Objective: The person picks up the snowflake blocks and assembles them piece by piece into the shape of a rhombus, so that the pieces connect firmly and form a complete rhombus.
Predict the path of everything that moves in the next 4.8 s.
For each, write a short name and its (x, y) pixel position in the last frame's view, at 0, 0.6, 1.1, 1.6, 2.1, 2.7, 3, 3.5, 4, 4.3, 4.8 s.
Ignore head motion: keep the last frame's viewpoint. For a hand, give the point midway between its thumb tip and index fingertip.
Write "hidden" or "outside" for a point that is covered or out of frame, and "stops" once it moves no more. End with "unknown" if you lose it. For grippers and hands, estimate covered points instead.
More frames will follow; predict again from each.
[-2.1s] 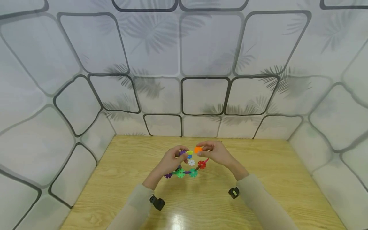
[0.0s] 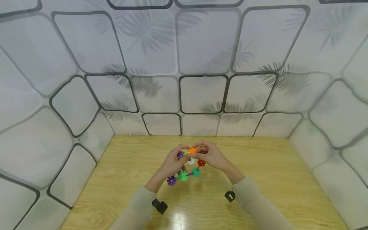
multicolored snowflake block assembly: (184, 172) (183, 175) (181, 177) (181, 179) (180, 179) (180, 179) (180, 178) stops
orange snowflake block: (193, 151) (189, 154) (188, 156) (189, 158) (189, 158) (189, 158) (188, 157) (188, 156) stops
white snowflake block: (191, 161) (191, 161) (191, 161) (191, 161) (192, 161) (192, 161) (192, 161) (195, 157) (194, 153) stops
right hand: (192, 151) (194, 147) (195, 150) (192, 158) (192, 159) (192, 161) (194, 160) (197, 156) (196, 152) stops

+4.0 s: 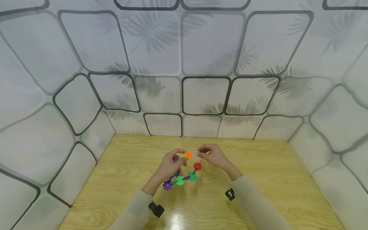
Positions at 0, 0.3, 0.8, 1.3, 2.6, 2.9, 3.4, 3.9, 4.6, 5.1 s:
multicolored snowflake block assembly: (181, 176) (181, 176) (181, 176) (181, 175) (188, 180) (191, 181) (188, 180) stops
orange snowflake block: (187, 155) (188, 155) (188, 154) (188, 154) (190, 157) (186, 157) (183, 156) (180, 155) stops
white snowflake block: (196, 153) (195, 153) (195, 153) (194, 153) (194, 154) (192, 153) (189, 152) (186, 151) (183, 151) (186, 152)
right hand: (197, 153) (197, 153) (196, 152) (195, 152) (193, 153) (192, 151) (197, 143) (196, 147) (192, 154) (189, 155)

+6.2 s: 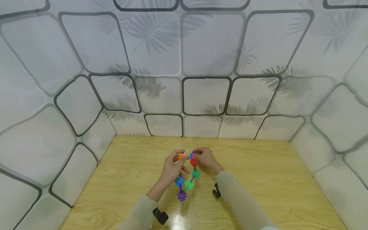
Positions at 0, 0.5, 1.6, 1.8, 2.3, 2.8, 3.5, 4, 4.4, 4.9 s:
multicolored snowflake block assembly: (187, 179) (188, 178) (189, 177) (189, 177) (189, 177) (190, 177) (192, 176) (193, 175) (195, 173) (196, 172)
blue snowflake block: (191, 156) (192, 149) (192, 146) (191, 147) (191, 147) (191, 148) (193, 147) (194, 147) (191, 143) (191, 143)
right hand: (193, 154) (194, 147) (193, 143) (191, 143) (191, 144) (191, 144) (193, 144) (193, 144) (198, 144) (195, 148)

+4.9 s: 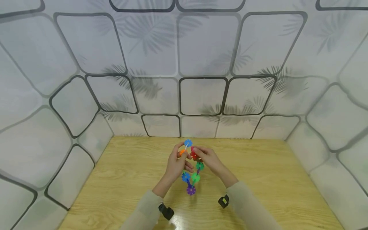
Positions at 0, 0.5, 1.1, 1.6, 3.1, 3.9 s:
orange snowflake block: (182, 152) (181, 152) (183, 151) (185, 151) (193, 152) (191, 156)
white snowflake block: (186, 147) (186, 147) (187, 147) (189, 147) (195, 148) (193, 152)
blue snowflake block: (188, 143) (188, 143) (189, 143) (190, 143) (196, 143) (194, 148)
left hand: (186, 147) (186, 146) (187, 146) (189, 145) (191, 153) (189, 160)
right hand: (193, 148) (191, 148) (193, 144) (193, 144) (199, 142) (199, 155)

